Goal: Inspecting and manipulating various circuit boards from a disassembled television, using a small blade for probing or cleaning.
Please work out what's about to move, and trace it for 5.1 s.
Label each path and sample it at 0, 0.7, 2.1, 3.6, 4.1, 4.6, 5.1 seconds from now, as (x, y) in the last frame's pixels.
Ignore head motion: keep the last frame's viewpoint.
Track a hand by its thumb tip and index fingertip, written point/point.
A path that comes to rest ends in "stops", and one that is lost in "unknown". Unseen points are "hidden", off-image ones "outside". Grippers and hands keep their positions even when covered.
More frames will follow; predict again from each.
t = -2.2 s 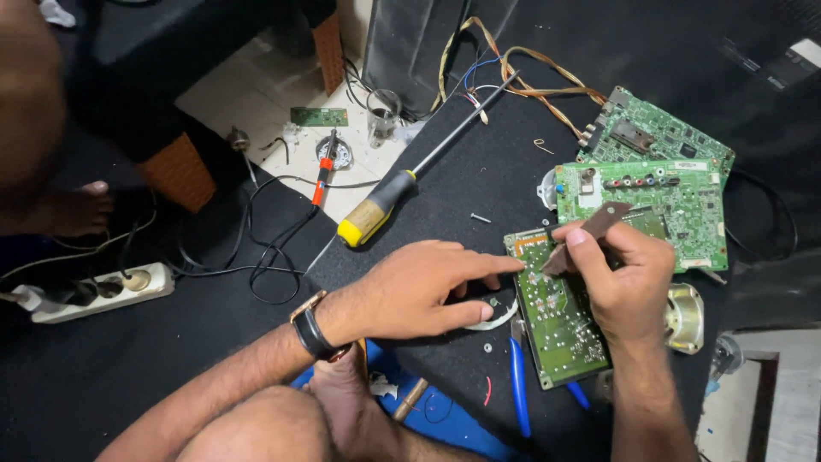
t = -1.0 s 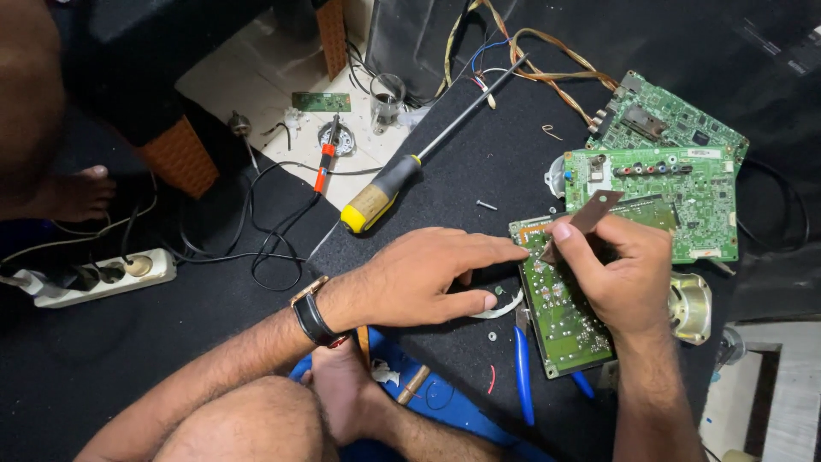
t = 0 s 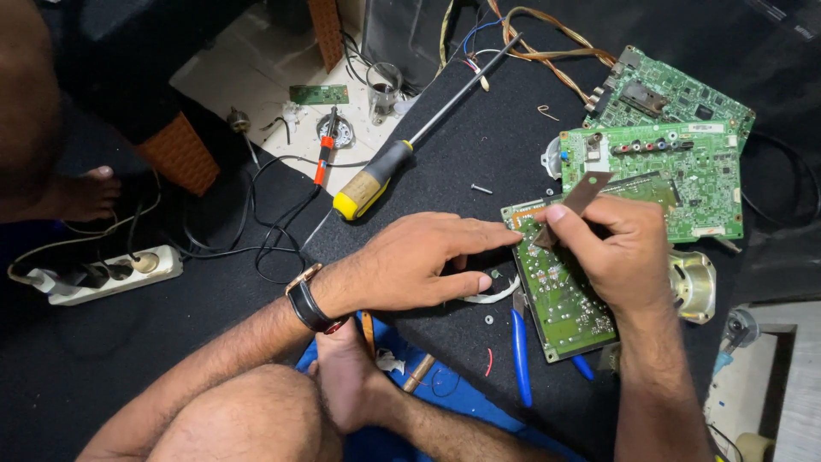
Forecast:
small rusty flat metal blade: (572, 208) (566, 198) (585, 195) (576, 189) stops
right hand: (553, 212)/(544, 215) (546, 216)/(538, 205) (577, 199)/(578, 205) (569, 195)/(574, 209) stops

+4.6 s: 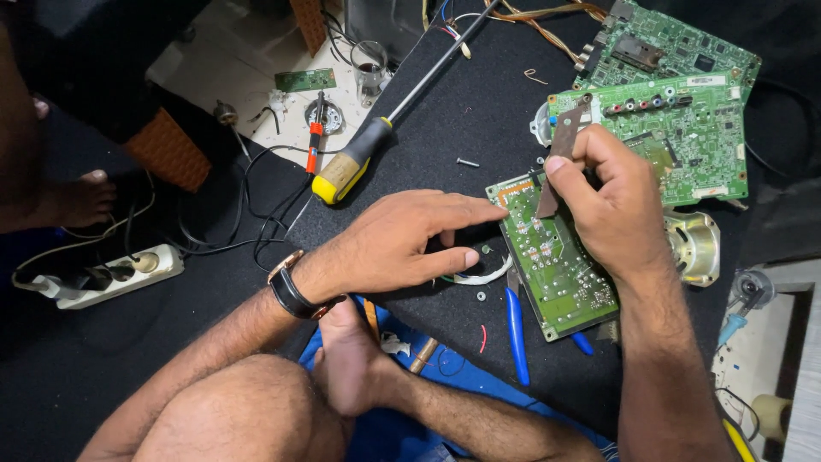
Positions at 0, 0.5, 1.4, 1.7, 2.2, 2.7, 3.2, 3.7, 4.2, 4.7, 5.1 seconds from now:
right hand: (553, 165)/(563, 182) (556, 163)/(562, 181) (547, 168)/(556, 185) (551, 165)/(554, 179) (544, 169)/(554, 186) (546, 167)/(551, 181) stops

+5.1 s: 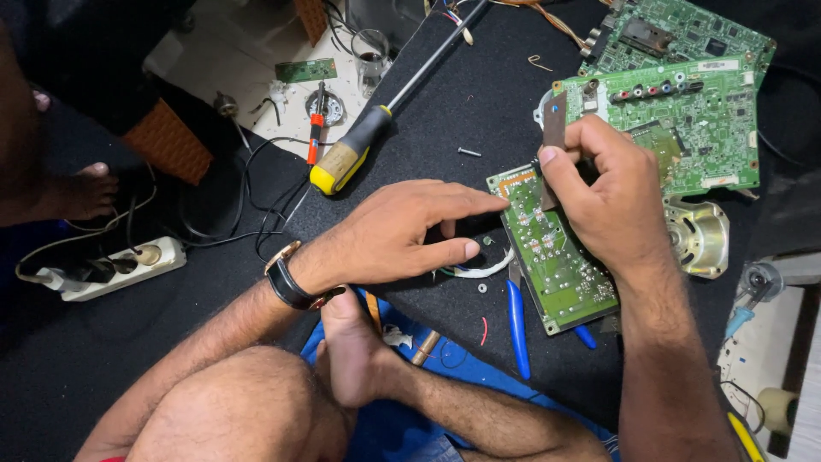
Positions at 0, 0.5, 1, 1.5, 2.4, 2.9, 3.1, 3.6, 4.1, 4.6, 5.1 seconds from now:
right hand: (549, 154)/(554, 168) (548, 158)/(553, 174) (547, 154)/(549, 165) (550, 150)/(550, 158) (561, 147)/(559, 142) (561, 149)/(563, 150) (561, 149)/(562, 151) (562, 149)/(567, 155) (550, 157)/(554, 161) stops

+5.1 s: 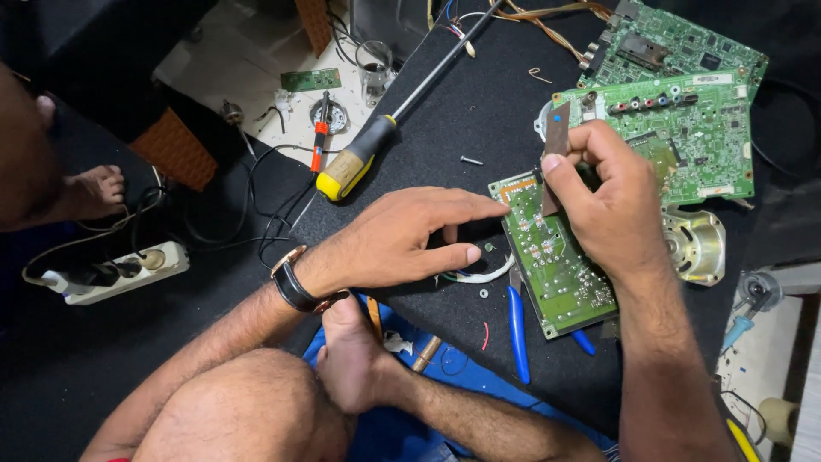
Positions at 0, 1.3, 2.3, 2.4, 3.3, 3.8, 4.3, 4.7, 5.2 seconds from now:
small rusty flat metal blade: (554, 158) (550, 160) (553, 153) (552, 155) (547, 155) (545, 159) (543, 169) (544, 163) (540, 173)
right hand: (552, 163)/(553, 165) (549, 166)/(549, 167) (553, 158)/(555, 164) (552, 160)/(554, 165) (547, 161)/(548, 165) (544, 164)/(547, 172) (539, 172)/(551, 186) (541, 168)/(546, 176) (536, 178)/(543, 184)

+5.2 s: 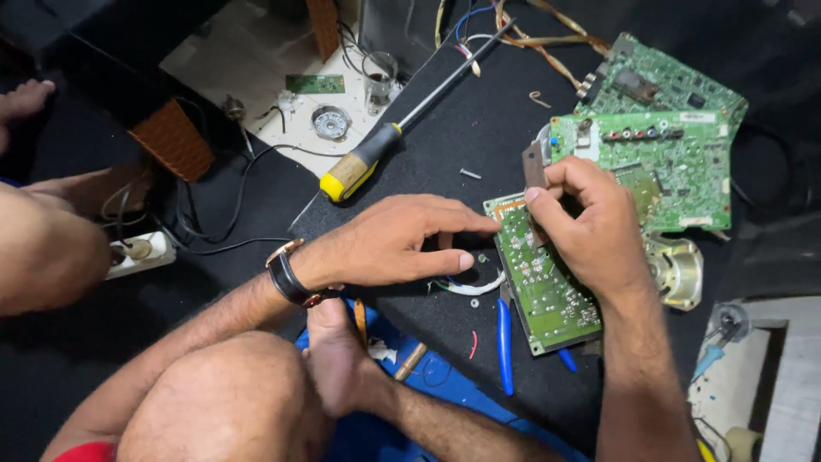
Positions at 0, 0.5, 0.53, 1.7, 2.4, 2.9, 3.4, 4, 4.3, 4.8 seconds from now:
small rusty flat metal blade: (536, 193) (550, 178) (550, 178) (549, 187) (562, 187) (548, 187) (563, 186) (541, 195) (557, 196) (534, 206)
right hand: (532, 197)/(538, 203) (545, 186)/(544, 181) (546, 185)/(545, 181) (544, 194)/(547, 189) (560, 187)/(559, 186) (545, 188)/(545, 183) (560, 182)/(557, 179) (538, 202)/(540, 203) (550, 195)/(552, 197) (529, 207)/(531, 212)

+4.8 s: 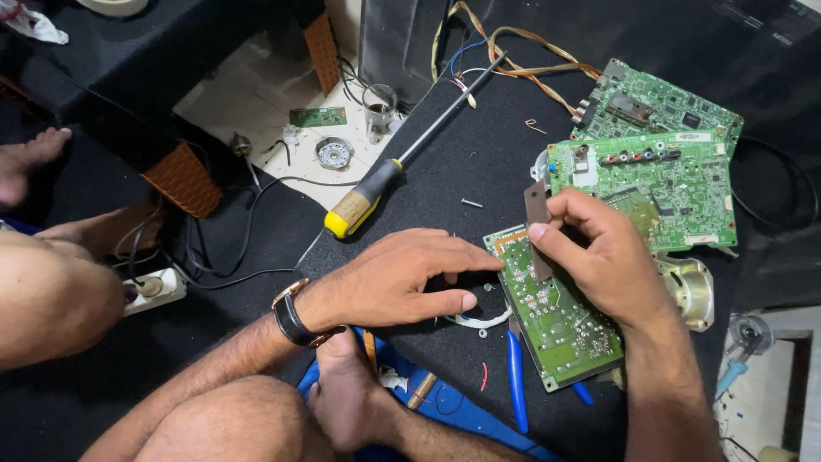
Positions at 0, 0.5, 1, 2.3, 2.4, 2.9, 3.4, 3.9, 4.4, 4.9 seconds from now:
small rusty flat metal blade: (539, 231) (542, 229) (541, 227) (548, 230) (548, 231) (550, 230) (558, 229) (537, 231) (540, 226) (543, 227)
right hand: (534, 233)/(536, 237) (534, 233)/(541, 239) (537, 231)/(539, 234) (547, 229)/(544, 235) (546, 229)/(544, 235) (545, 227)/(546, 237) (557, 221)/(552, 231) (530, 229)/(532, 241) stops

